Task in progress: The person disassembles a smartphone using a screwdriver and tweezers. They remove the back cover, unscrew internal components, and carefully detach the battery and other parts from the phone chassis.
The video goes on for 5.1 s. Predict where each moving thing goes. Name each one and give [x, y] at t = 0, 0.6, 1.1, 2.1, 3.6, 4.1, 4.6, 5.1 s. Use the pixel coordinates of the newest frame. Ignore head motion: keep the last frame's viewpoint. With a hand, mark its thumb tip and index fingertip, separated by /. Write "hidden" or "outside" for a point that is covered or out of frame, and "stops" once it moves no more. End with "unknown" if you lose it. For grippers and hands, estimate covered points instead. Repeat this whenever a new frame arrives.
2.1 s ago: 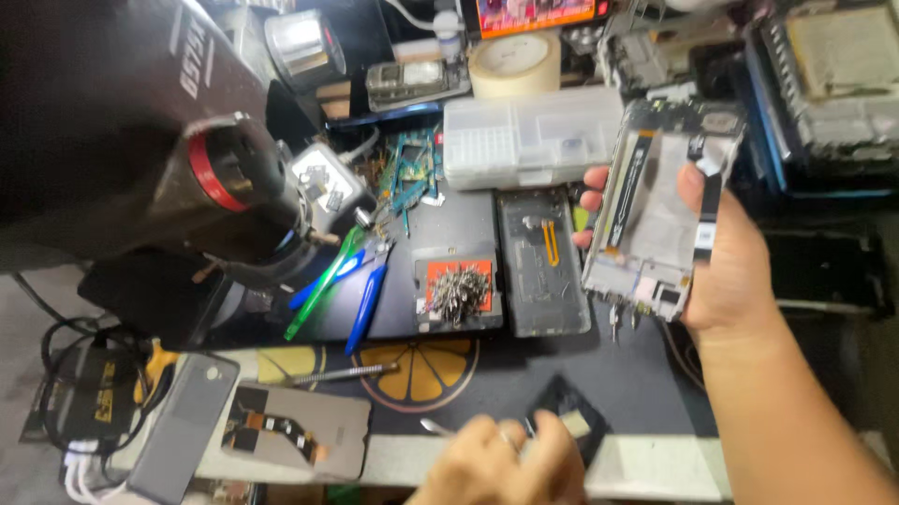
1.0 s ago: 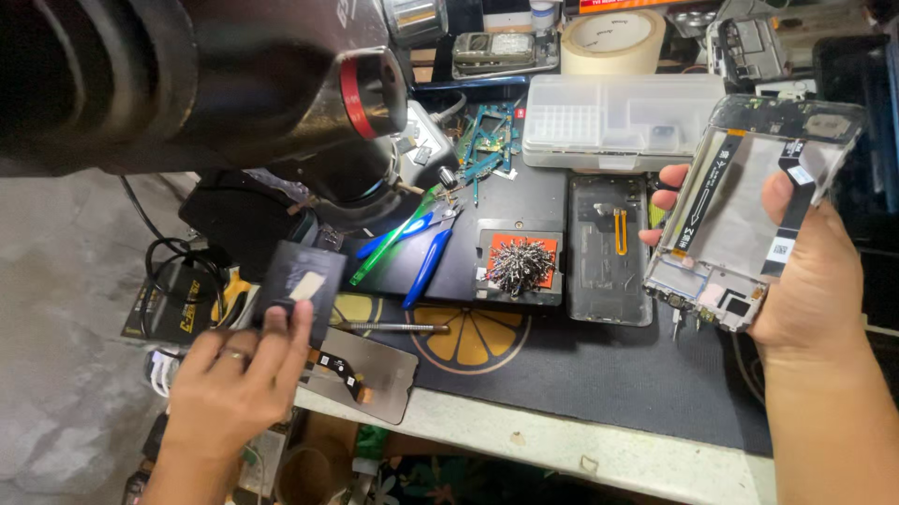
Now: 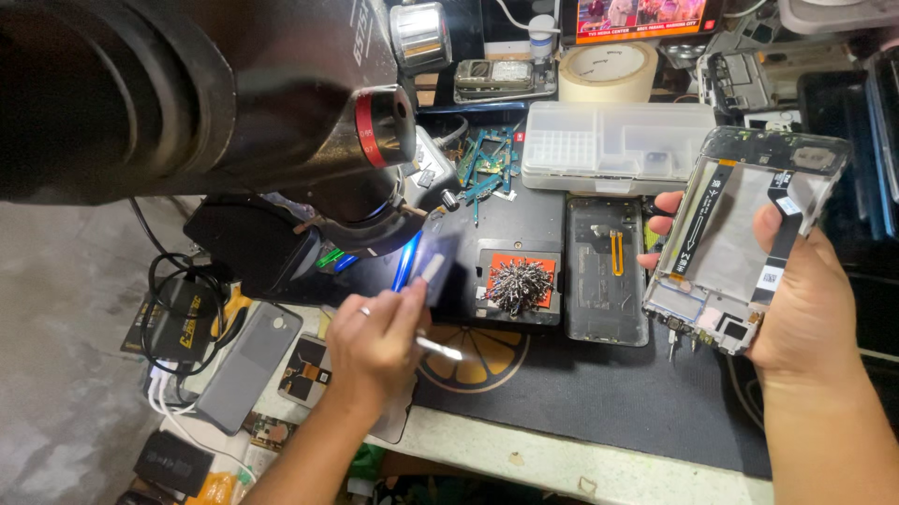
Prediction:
smartphone chassis with flex cables: [742, 236] [743, 238] [698, 253] [752, 233] [711, 307] [757, 294] [713, 235] [692, 232]
black phone battery with white sticker: [433, 271] [441, 276] [453, 273] stops
flat metal pry tool: [420, 342] [447, 343] [612, 341] [678, 374] hidden hidden hidden hidden
left hand: [420, 305]/[421, 278] [421, 331]/[430, 289] [655, 303]/[627, 295] [679, 340]/[704, 325] [659, 299]/[731, 238] [647, 331]/[638, 204] [767, 355]/[713, 262] [728, 340]/[670, 263]
right hand: [769, 208]/[706, 181] [781, 209]/[705, 182] [768, 199]/[654, 198] [885, 179]/[732, 163] [836, 240]/[625, 263] outside/[750, 220] [720, 280]/[724, 185] [719, 266]/[715, 192]

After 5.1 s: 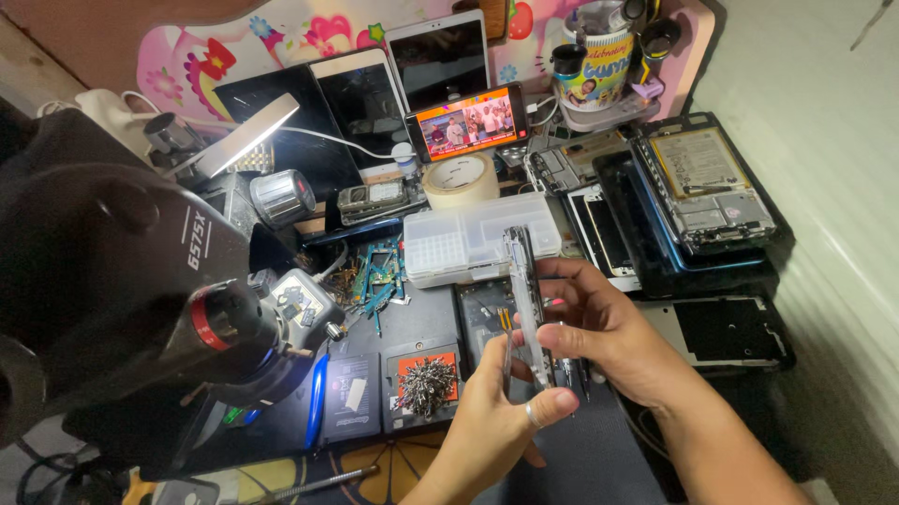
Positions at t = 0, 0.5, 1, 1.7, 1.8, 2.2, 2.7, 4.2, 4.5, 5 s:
smartphone chassis with flex cables: [527, 309] [509, 306] [485, 322] [579, 295] [583, 295] [580, 297] [540, 311] [612, 245] [634, 232] [650, 224]
flat metal pry tool: hidden [471, 342] hidden hidden hidden hidden hidden [523, 433] [531, 437] [532, 443]
silver precision screwdriver with red cap: hidden hidden hidden hidden hidden hidden [568, 362] [568, 362] [568, 362] [564, 340]
left hand: [569, 397]/[528, 332] [560, 391]/[531, 320] [546, 397]/[517, 298] [576, 408]/[494, 305] [578, 408]/[480, 297] [562, 419]/[499, 312] [511, 405]/[459, 310] [546, 455]/[547, 432] [556, 436]/[540, 431] [579, 419]/[576, 387]
right hand: [547, 335]/[535, 271] [568, 323]/[567, 237] [597, 336]/[592, 222] [585, 350]/[565, 239] [588, 352]/[564, 227] [580, 370]/[553, 236] [687, 295]/[571, 257] [674, 234]/[564, 231] [699, 225]/[587, 222] [718, 221]/[605, 212]

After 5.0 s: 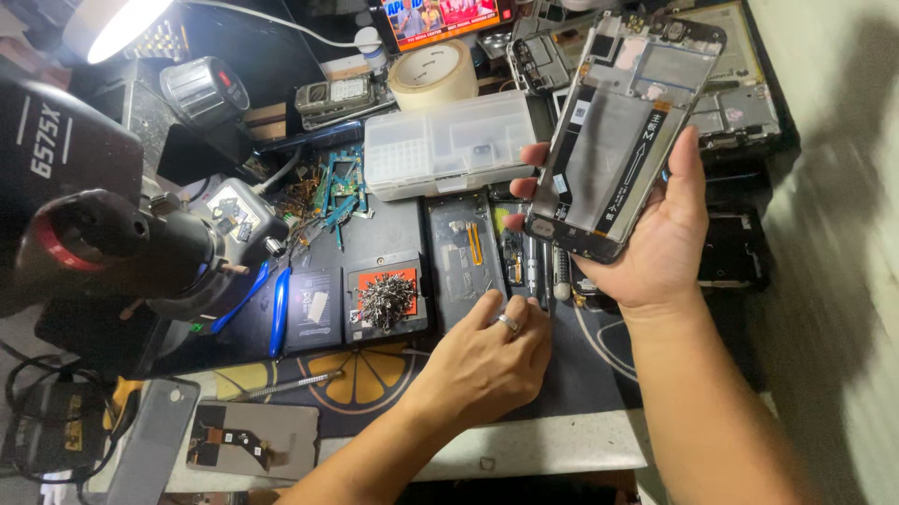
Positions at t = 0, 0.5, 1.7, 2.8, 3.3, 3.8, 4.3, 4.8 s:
smartphone chassis with flex cables: [625, 136] [627, 138] [485, 263] [552, 177] [554, 177] [548, 179] [543, 180] [544, 188]
silver precision screwdriver with red cap: [532, 269] [521, 261] [424, 291] [451, 269] [461, 274] [461, 274] [469, 285] [454, 280]
left hand: [533, 351]/[533, 319] [539, 330]/[552, 309] [357, 234]/[364, 220] [423, 282]/[409, 270] [435, 288]/[428, 278] [436, 289]/[429, 279] [446, 312]/[452, 299] [429, 301]/[426, 292]
right hand: [705, 131]/[575, 121] [709, 131]/[576, 124] [536, 211]/[453, 260] [609, 157]/[529, 155] [608, 156]/[527, 154] [603, 157]/[523, 156] [595, 162]/[519, 158] [599, 185]/[512, 173]

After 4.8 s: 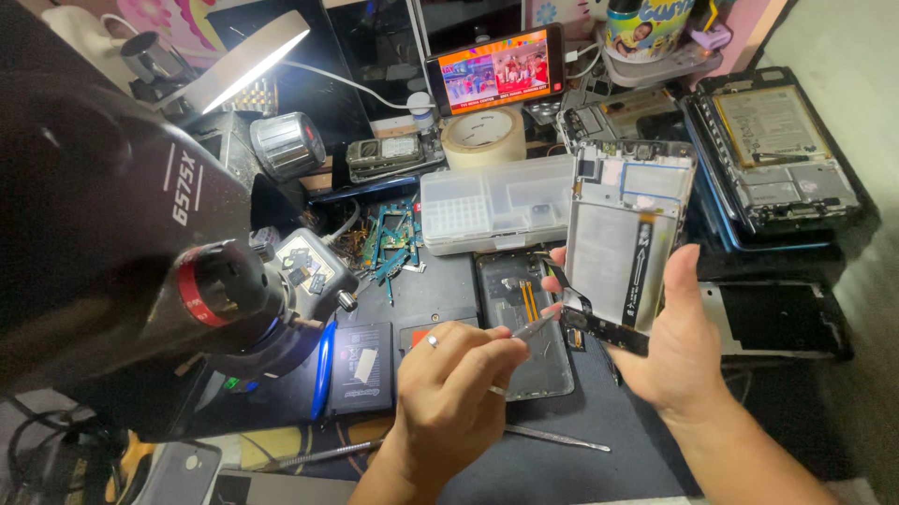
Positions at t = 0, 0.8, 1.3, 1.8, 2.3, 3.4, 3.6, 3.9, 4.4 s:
smartphone chassis with flex cables: [627, 245] [540, 276] [524, 269] [520, 271] [517, 274] stops
silver precision screwdriver with red cap: [517, 334] [440, 340] [390, 343] [381, 381] [385, 383] [401, 373] [398, 376] [403, 377] [403, 371]
left hand: [509, 358]/[513, 348] [445, 369]/[463, 334] [378, 376]/[381, 363] [389, 384]/[359, 370] [398, 379]/[374, 370] [394, 391]/[391, 376] [411, 377]/[394, 364] [411, 381]/[392, 372] [402, 394]/[388, 378]
right hand: [695, 247]/[586, 229] [577, 301]/[508, 263] [552, 276]/[478, 252] [487, 329]/[484, 264] [486, 329]/[483, 265] [484, 334]/[486, 265] [485, 338]/[483, 269] [490, 337]/[486, 267] [491, 333]/[472, 287]

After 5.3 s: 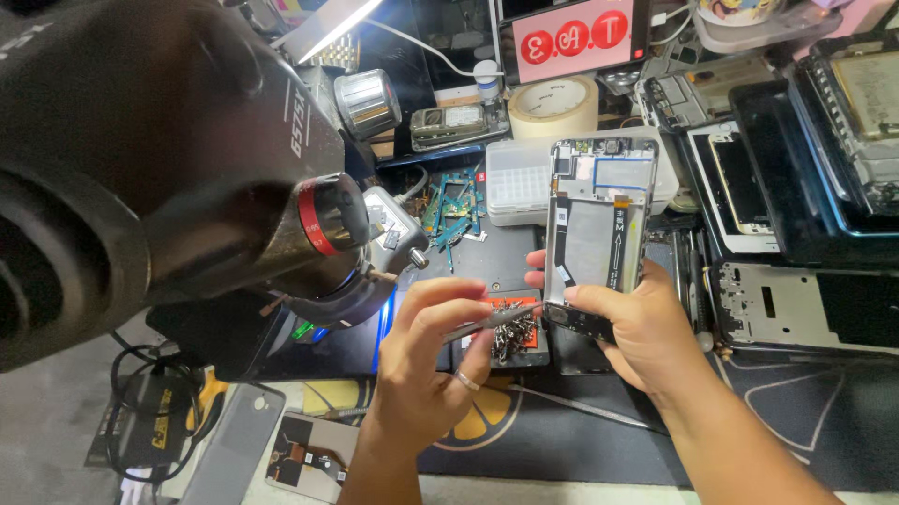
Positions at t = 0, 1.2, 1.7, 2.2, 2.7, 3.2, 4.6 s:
smartphone chassis with flex cables: [600, 236] [600, 237] [601, 237] [600, 238] [567, 259] [577, 249] [607, 232]
silver precision screwdriver with red cap: [483, 323] [465, 332] [472, 338] [456, 321] [481, 323] [495, 324] [487, 338]
left hand: [487, 335]/[477, 309] [482, 326]/[452, 312] [486, 330]/[458, 324] [474, 318]/[444, 316] [496, 322]/[476, 314] [507, 332]/[484, 323] [500, 337]/[465, 332]
right hand: [570, 294]/[549, 250] [570, 294]/[546, 251] [572, 292]/[551, 248] [569, 296]/[548, 251] [550, 317]/[524, 279] [561, 309]/[541, 270] [582, 288]/[562, 239]

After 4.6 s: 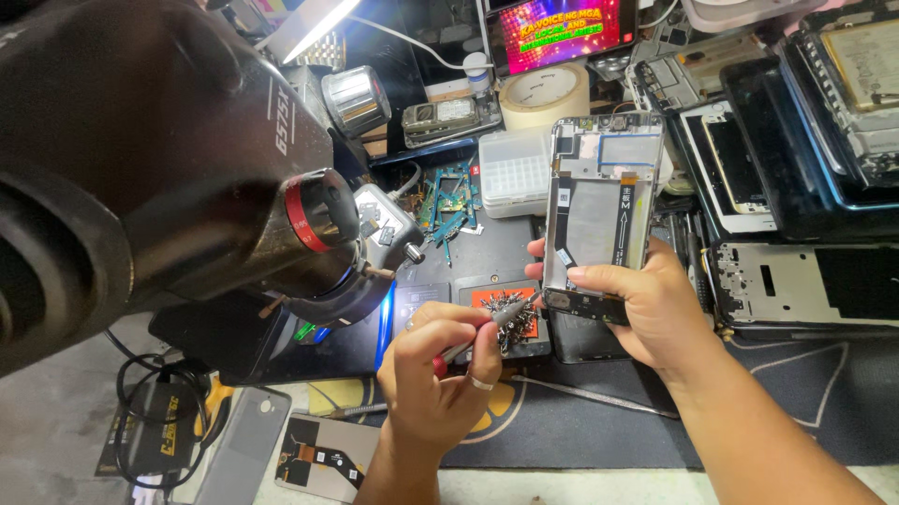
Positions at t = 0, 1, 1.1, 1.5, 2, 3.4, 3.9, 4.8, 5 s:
smartphone chassis with flex cables: [601, 217] [601, 218] [602, 218] [617, 216] [619, 216] [624, 209] [626, 210] [619, 214] [612, 213]
silver precision screwdriver with red cap: [483, 328] [484, 329] [484, 331] [538, 313] [537, 306] [500, 320] [504, 326] [505, 323] [497, 320]
left hand: [496, 326]/[460, 323] [497, 327]/[461, 321] [497, 325]/[465, 321] [566, 370]/[565, 351] [548, 362]/[554, 343] [497, 329]/[459, 334] [507, 336]/[483, 347] [492, 343]/[488, 343] [513, 325]/[485, 334]
right hand: [578, 275]/[556, 227] [577, 277]/[555, 229] [577, 276]/[555, 228] [577, 265]/[563, 222] [576, 264]/[566, 222] [591, 263]/[574, 218] [592, 266]/[575, 220] [583, 267]/[572, 220] [580, 266]/[568, 222]

